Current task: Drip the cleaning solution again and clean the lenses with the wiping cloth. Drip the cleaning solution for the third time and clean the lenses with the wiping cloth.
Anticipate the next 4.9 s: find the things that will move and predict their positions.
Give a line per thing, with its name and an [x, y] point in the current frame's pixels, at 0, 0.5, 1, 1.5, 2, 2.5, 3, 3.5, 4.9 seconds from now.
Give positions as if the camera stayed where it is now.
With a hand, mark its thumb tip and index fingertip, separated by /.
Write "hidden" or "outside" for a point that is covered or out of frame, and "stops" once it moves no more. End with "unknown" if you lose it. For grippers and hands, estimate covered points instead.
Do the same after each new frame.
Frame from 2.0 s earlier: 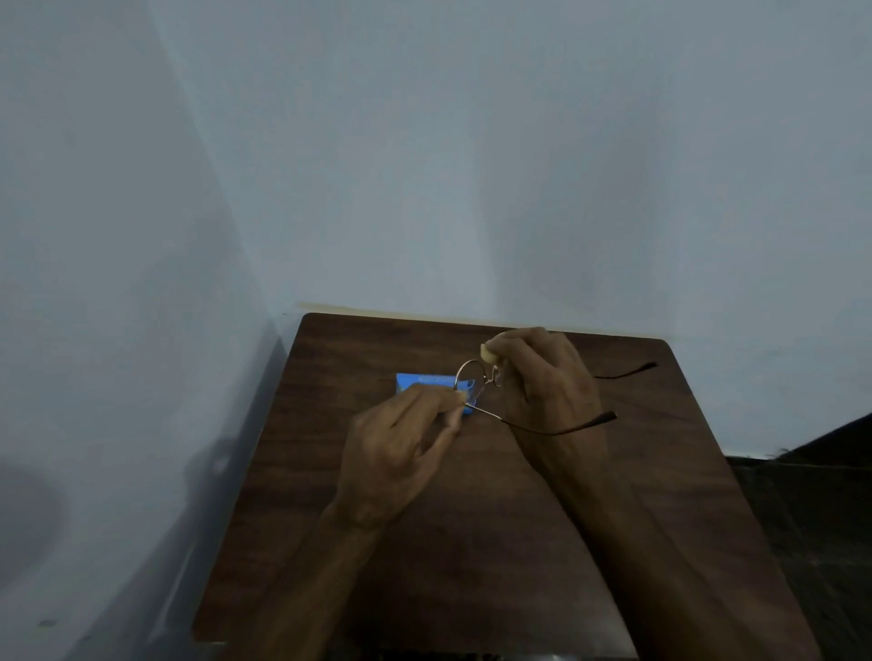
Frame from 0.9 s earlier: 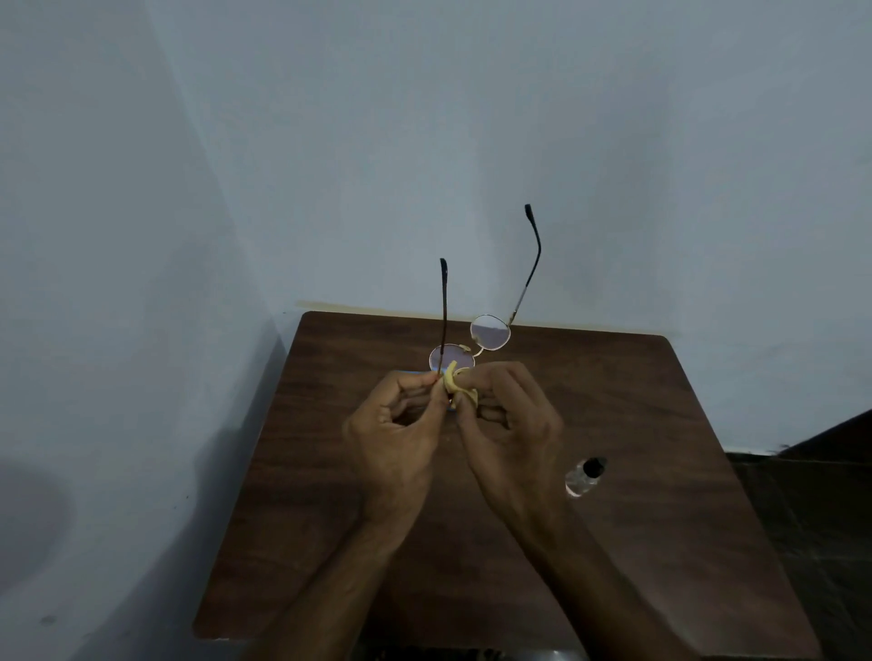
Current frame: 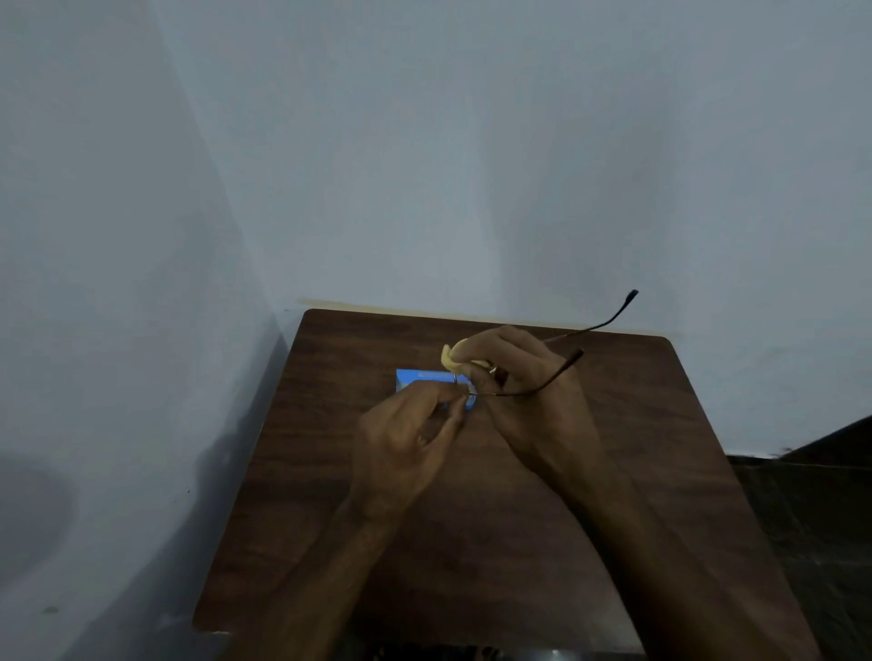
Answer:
thin metal-framed glasses: [488, 377] [488, 381] [477, 371] [490, 406] [493, 414] [501, 411] [476, 388] [464, 382] [453, 386]
yellow wiping cloth: [454, 358] [466, 365] [480, 410] [502, 503] [513, 513] stops
clear spray bottle with black nozzle: [590, 477] [590, 477] [590, 477] [590, 477] [590, 477] [588, 463] [574, 443] [563, 429] [553, 398]
left hand: [452, 402]/[446, 390] [453, 405]/[447, 391] [439, 397]/[431, 380] [442, 418]/[437, 411] [446, 418]/[441, 410] [454, 414]/[449, 404] [429, 391]/[424, 383] [421, 388]/[415, 379] [408, 393]/[404, 383]
right hand: [464, 366]/[459, 360] [479, 367]/[473, 362] [481, 418]/[479, 406] [506, 505]/[511, 514] [577, 509]/[613, 505] [569, 451]/[579, 442] [555, 426]/[533, 372] [547, 392]/[522, 360] [547, 355]/[536, 318]

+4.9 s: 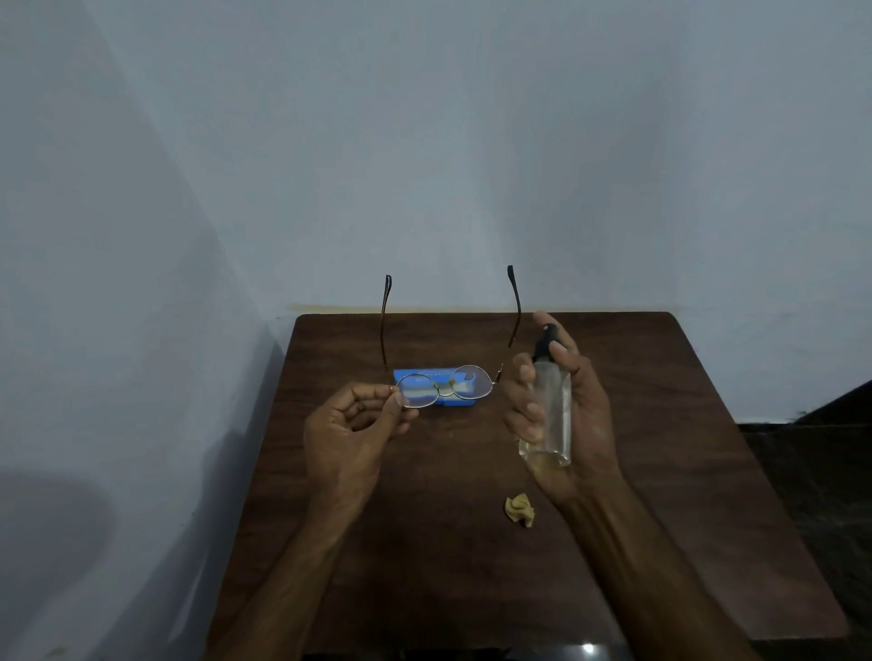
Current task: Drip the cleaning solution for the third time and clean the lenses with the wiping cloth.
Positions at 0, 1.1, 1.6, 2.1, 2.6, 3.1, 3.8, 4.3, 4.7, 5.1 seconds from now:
thin metal-framed glasses: [447, 388] [464, 382] [519, 359] [451, 398] [464, 418] [475, 422] [472, 433] [458, 419] [450, 419] [456, 415]
yellow wiping cloth: [519, 510] [519, 510] [519, 510] [519, 510] [519, 510] [519, 510] [514, 512] [522, 410] [503, 407] [514, 388]
clear spray bottle with black nozzle: [548, 401] [422, 453] [438, 430] [560, 450] [590, 473] [589, 479] [574, 491] stops
left hand: [400, 400]/[395, 390] [408, 406]/[400, 396] [412, 418]/[405, 404] [410, 410]/[404, 403] [419, 424]/[415, 422] [430, 426]/[426, 421] [426, 435]/[423, 431] [415, 428]/[412, 425] [410, 433]/[405, 430] [412, 438]/[409, 436]
right hand: [541, 350]/[526, 312] [419, 391]/[413, 359] [429, 365]/[426, 323] [549, 422]/[555, 413] [569, 454]/[577, 446] [551, 487]/[595, 465] [513, 513]/[511, 506] [524, 409]/[530, 403] [502, 426]/[513, 396] [501, 397]/[517, 376]

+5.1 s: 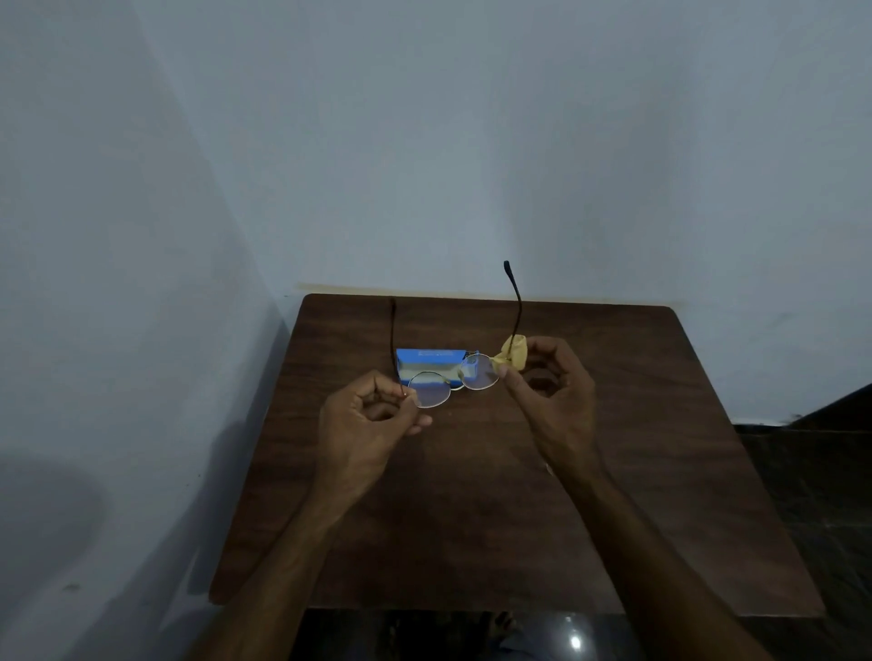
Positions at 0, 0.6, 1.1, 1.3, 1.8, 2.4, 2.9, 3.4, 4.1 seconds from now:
thin metal-framed glasses: [456, 382] [459, 382] [453, 376] [455, 375] [460, 378] [446, 382] [443, 376] [424, 371] [433, 368]
yellow wiping cloth: [512, 353] [545, 296] [539, 286] [524, 318] [517, 338] [537, 293] [500, 346] [508, 347] [396, 363]
left hand: [414, 402]/[411, 399] [420, 395]/[413, 392] [414, 391]/[408, 391] [415, 390]/[410, 392] [418, 393]/[414, 392] [404, 388]/[400, 386] [400, 384]/[397, 376] [386, 381]/[380, 374] [406, 390]/[399, 380]
right hand: [500, 367]/[517, 348] [534, 308]/[550, 294] [527, 298]/[541, 285] [510, 331]/[521, 316] [505, 350]/[516, 335] [521, 304]/[533, 295] [485, 358]/[495, 347] [494, 362]/[513, 347] [389, 375]/[408, 378]

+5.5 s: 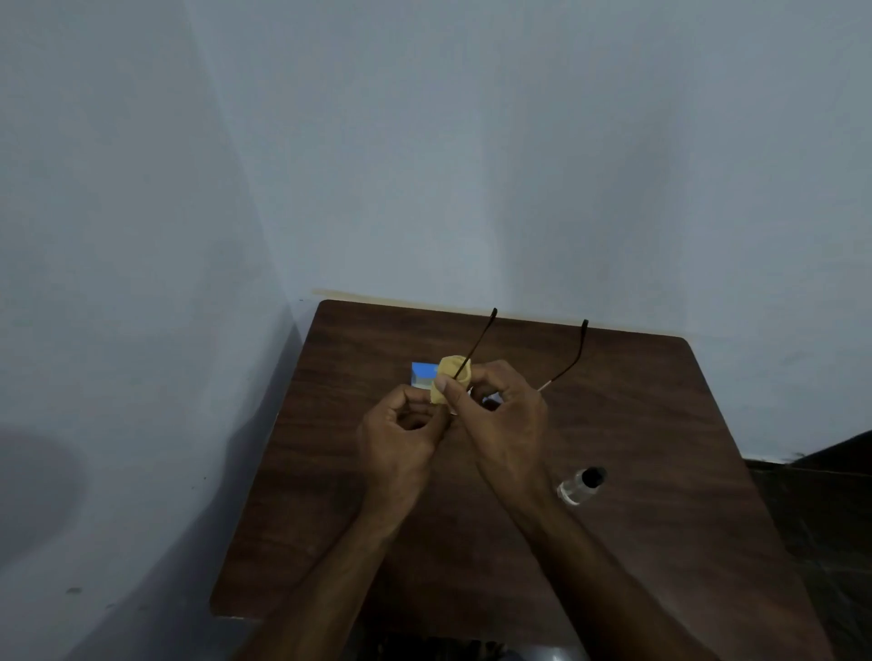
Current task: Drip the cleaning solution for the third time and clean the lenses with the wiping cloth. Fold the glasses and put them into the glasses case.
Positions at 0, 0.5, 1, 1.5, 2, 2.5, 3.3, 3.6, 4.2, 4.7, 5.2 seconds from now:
thin metal-framed glasses: [488, 398] [490, 419] [498, 411] [505, 421] [487, 399] [509, 389] [539, 391] [552, 390] [570, 378] [583, 394] [562, 377]
yellow wiping cloth: [451, 375] [502, 334] [464, 391] [508, 348] [543, 414] [516, 508] stops
left hand: [451, 406]/[441, 404] [462, 423]/[450, 420] [465, 423]/[456, 415] [472, 423]/[461, 421] [451, 409]/[447, 403] [470, 396]/[465, 394] [495, 398]/[490, 392] [509, 392]/[504, 387] [525, 379]/[516, 375] [537, 388]/[533, 382] [521, 389]/[518, 384]
right hand: [442, 381]/[449, 382] [503, 328]/[497, 338] [453, 391]/[461, 392] [503, 345]/[503, 350] [538, 424]/[536, 416] [522, 515]/[527, 510] [612, 376]/[609, 352] [592, 376]/[582, 367] [604, 368]/[592, 355] [634, 329]/[607, 307] [621, 375]/[613, 359]

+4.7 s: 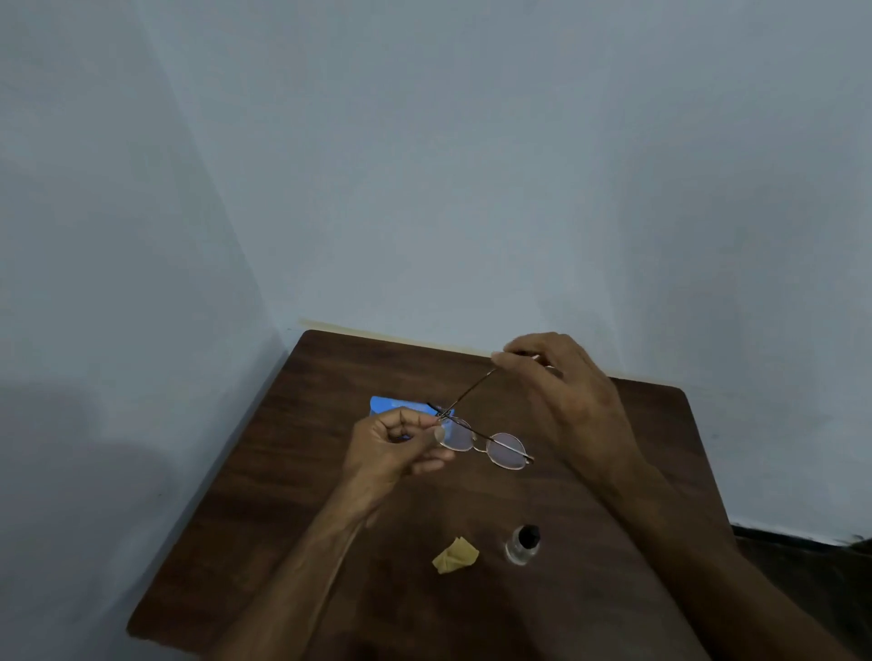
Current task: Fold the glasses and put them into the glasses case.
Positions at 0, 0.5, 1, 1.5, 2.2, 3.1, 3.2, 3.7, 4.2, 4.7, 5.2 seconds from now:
thin metal-framed glasses: [481, 444] [463, 425] [445, 437] [412, 442] [417, 427] [428, 410] [428, 410] [420, 412] stops
left hand: [441, 434]/[439, 427] [415, 434]/[419, 428] [403, 436]/[408, 436] [358, 437]/[359, 439] [372, 421]/[378, 409] [392, 414]/[395, 379] [390, 417]/[395, 378] [389, 414]/[395, 374] [392, 417]/[394, 377] [391, 420]/[390, 387] [388, 420]/[386, 386]
right hand: [535, 379]/[504, 353] [528, 427]/[518, 409] [498, 446]/[491, 423] [448, 451]/[445, 436] [445, 432]/[444, 425] [455, 412]/[453, 410] [455, 412]/[453, 410] [444, 410]/[443, 410] [445, 420]/[448, 421] [442, 421]/[452, 410] [442, 452]/[448, 448]

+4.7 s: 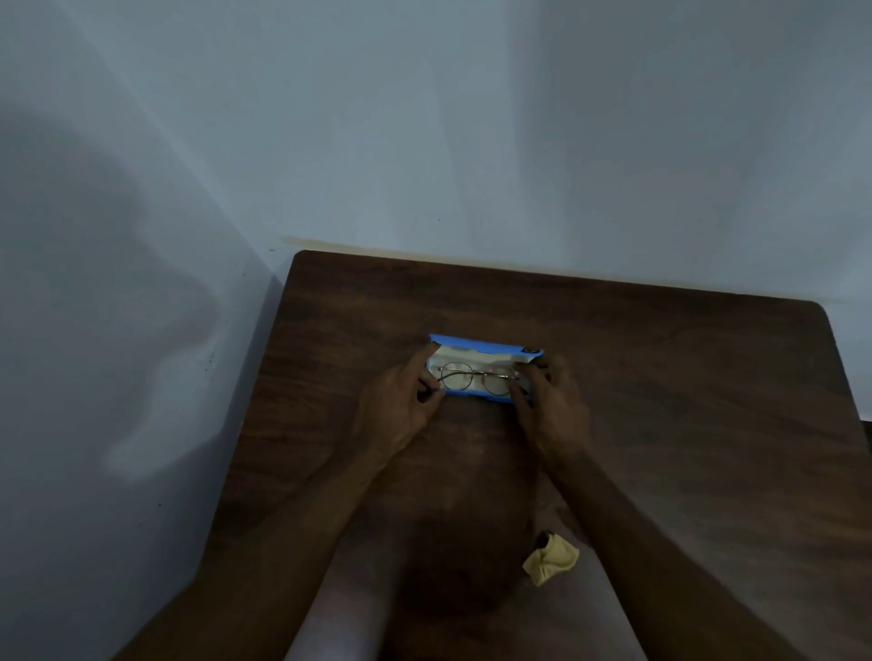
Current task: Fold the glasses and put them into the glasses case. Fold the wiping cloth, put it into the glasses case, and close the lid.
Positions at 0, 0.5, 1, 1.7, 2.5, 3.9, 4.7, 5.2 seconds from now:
yellow wiping cloth: [550, 559] [550, 559] [533, 559] [532, 515] [542, 500] [522, 486] [515, 466] [508, 462]
left hand: [444, 391]/[436, 344] [441, 393]/[432, 345] [469, 472]/[466, 437] [511, 487]/[517, 484] [525, 502]/[520, 472] [519, 491]/[516, 448] [512, 457]/[514, 454] [509, 463]/[515, 452]
right hand: [513, 387]/[523, 367] [527, 443]/[534, 436] [552, 554]/[556, 538] [553, 545]/[557, 516] [570, 504]/[572, 478] [549, 475]/[536, 469] [528, 482]/[524, 473] [520, 510]/[506, 481]

